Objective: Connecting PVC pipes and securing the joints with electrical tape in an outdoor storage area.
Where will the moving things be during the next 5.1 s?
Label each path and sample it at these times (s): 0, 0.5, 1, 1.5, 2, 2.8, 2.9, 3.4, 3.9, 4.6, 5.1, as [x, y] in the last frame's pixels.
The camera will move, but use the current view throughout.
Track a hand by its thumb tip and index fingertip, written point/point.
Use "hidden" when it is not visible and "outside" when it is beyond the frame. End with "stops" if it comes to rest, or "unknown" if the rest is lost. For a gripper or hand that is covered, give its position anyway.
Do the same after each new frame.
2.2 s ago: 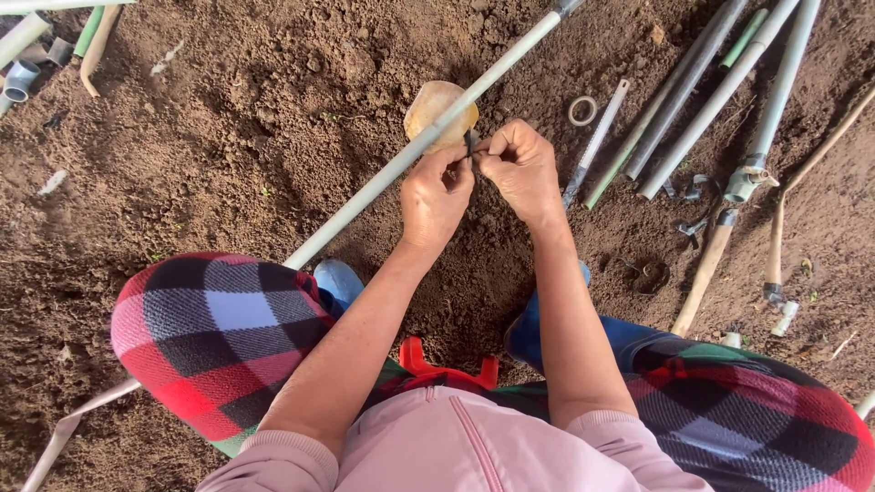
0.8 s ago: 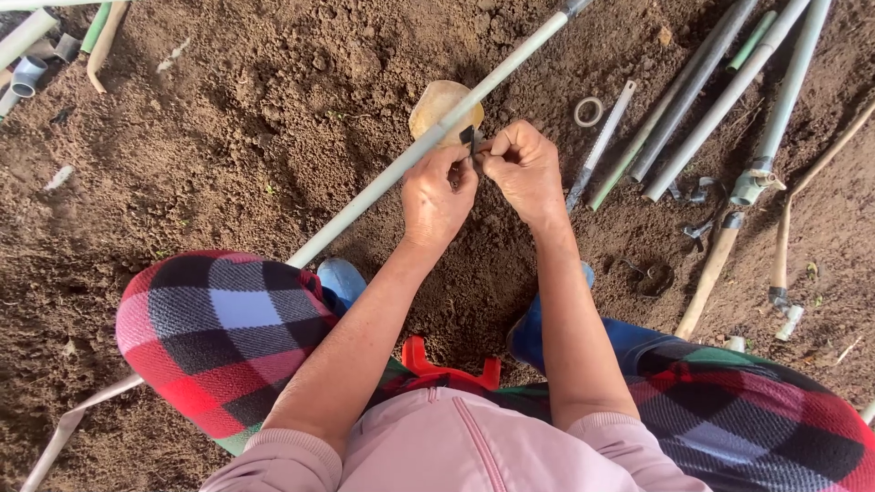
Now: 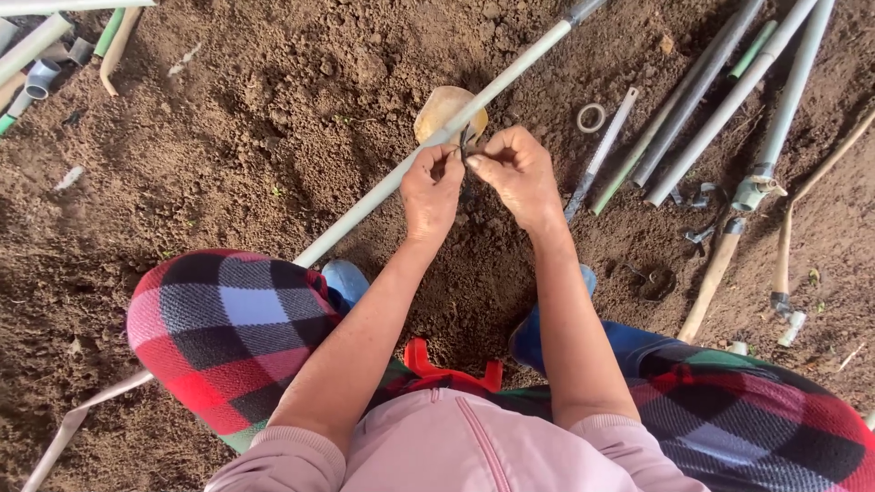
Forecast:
dark rubber strip: [463, 146] [482, 148] [480, 143] [478, 144] [477, 150] [476, 146] [475, 147] [476, 146] [478, 151] [472, 149] [467, 147]
right hand: [481, 163]/[491, 153] [484, 163]/[497, 154] [497, 153]/[513, 149] [484, 160]/[501, 154] [482, 164]/[492, 156] [484, 158]/[490, 145] [485, 160]/[491, 147] [496, 156]/[505, 150] [497, 161]/[505, 153] [482, 163]/[497, 150] [483, 164]/[493, 152]

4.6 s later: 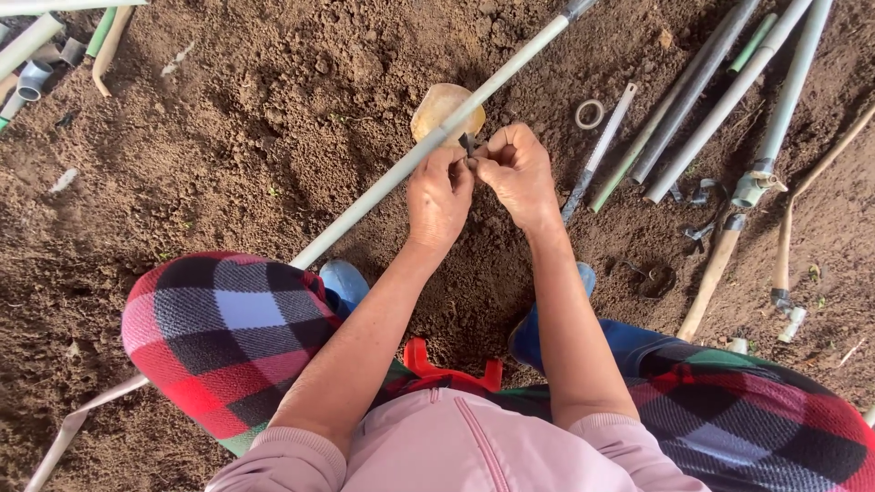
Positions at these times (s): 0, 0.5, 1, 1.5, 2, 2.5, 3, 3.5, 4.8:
dark rubber strip: [469, 148] [464, 145] [483, 150] [478, 153] [472, 154] [476, 158] [479, 154] [472, 153] [447, 153]
left hand: [460, 166]/[463, 158] [461, 165]/[461, 159] [481, 161]/[479, 154] [466, 171]/[469, 165] [464, 169]/[467, 167] [463, 160]/[465, 149] [468, 170]/[472, 166] [463, 163]/[466, 157] [435, 146]/[435, 150]
right hand: [480, 162]/[494, 149] [481, 162]/[491, 151] [494, 162]/[509, 151] [490, 165]/[498, 153] [486, 167]/[498, 158] [490, 166]/[507, 158] [490, 171]/[497, 162] [480, 164]/[498, 157] [454, 185]/[465, 159]

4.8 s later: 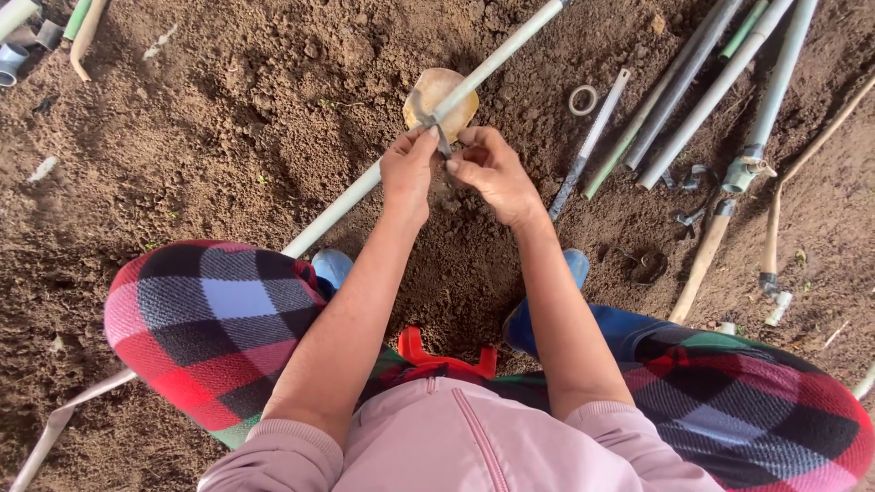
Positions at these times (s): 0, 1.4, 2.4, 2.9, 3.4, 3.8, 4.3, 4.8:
dark rubber strip: [440, 137] outside [490, 20] outside [519, 6] [441, 14] outside [475, 11]
red plastic stool: [447, 362] [447, 362] [475, 349] [486, 344] [501, 316] stops
left hand: [428, 130]/[428, 134] outside [484, 37]/[486, 53] outside/[487, 0] [515, 38]/[527, 33] [460, 28]/[459, 12] outside/[505, 5] [473, 37]/[475, 44]

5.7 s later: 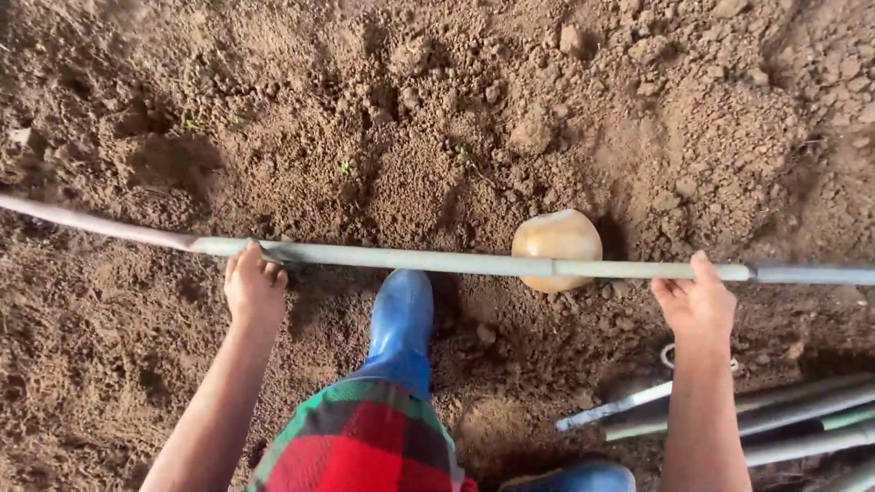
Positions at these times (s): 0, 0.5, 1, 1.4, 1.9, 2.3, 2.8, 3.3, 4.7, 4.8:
dark rubber strip: [278, 254] [215, 186] [291, 185] [381, 185] [507, 268] [486, 280] [465, 271] [476, 299] [472, 276] [465, 281]
long joined pale PVC pipe: [547, 268] [471, 231] [491, 225] [502, 229] stops
left hand: [252, 244]/[250, 241] [183, 170]/[185, 175] unknown
right hand: [696, 251]/[686, 258] [617, 237]/[607, 246] [650, 246]/[637, 259] [576, 287]/[567, 295] [502, 273]/[498, 276] [475, 287]/[477, 285] [509, 265]/[519, 249] [505, 243]/[510, 215] [500, 242]/[497, 226] [502, 239]/[499, 229]

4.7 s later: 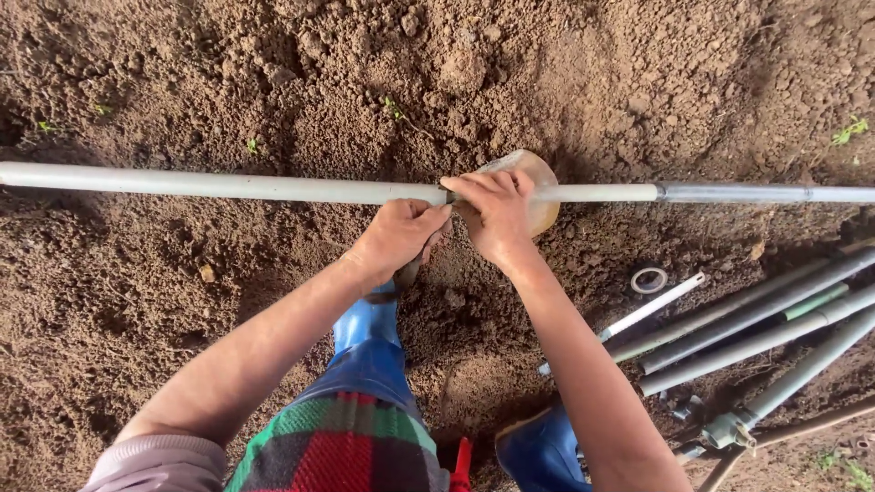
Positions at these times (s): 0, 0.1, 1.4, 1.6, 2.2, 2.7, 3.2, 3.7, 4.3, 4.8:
dark rubber strip: [427, 249] [420, 255] [459, 140] [447, 239] [455, 186] [447, 185] stops
green pipe with tan end: [725, 303] [725, 303] [725, 303] [725, 303] [725, 303] [725, 303] [725, 303] [725, 303] [731, 303] [750, 314]
hacksaw blade with taped handle: [626, 321] [626, 321] [626, 321] [626, 321] [626, 321] [626, 321] [643, 324] [643, 309] stops
dark gray pipe with white section: [752, 312] [752, 312] [752, 312] [752, 312] [752, 312] [752, 312] [752, 312] [787, 306] [788, 339] [788, 339]
left hand: [442, 205]/[444, 235] [445, 202]/[446, 230] [457, 144]/[460, 166] [442, 266]/[423, 245] [452, 196]/[443, 173] stops
right hand: [452, 203]/[444, 186] [453, 200]/[447, 190] [447, 205]/[457, 191] [452, 212]/[453, 189] [475, 198]/[470, 185] [561, 264]/[574, 251] [615, 314]/[654, 318] [678, 329]/[714, 342] [655, 331]/[679, 342] [697, 320]/[683, 329]

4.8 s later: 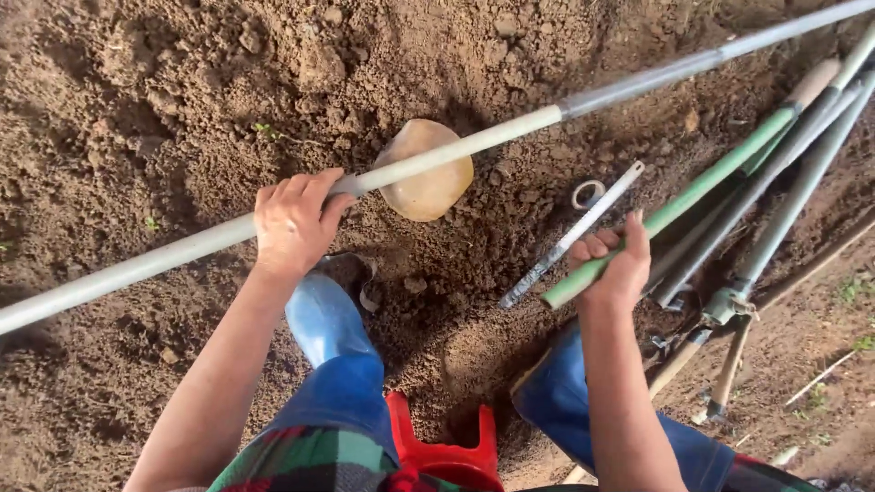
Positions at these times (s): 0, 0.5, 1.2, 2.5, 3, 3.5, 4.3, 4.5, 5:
green pipe with tan end: [690, 191] [587, 177] [571, 174] stops
roll of black electrical tape: [588, 195] [588, 195] [588, 195] [588, 195] [588, 200] [484, 220] [390, 265] [397, 272] [392, 275]
left hand: [352, 198]/[337, 175] [350, 196]/[336, 175] [349, 199]/[336, 178] [363, 201]/[343, 180] [367, 208]/[350, 171] [403, 236]/[413, 226] [400, 248]/[407, 233] [406, 258]/[414, 242] [395, 264]/[401, 247]
right hand: [634, 219]/[624, 233] [493, 207]/[481, 234] [517, 104]/[532, 112] [618, 194]/[621, 189] [596, 198]/[608, 189] [514, 209]/[508, 208] [420, 252]/[407, 234] [427, 245]/[417, 236] [425, 240]/[412, 232]

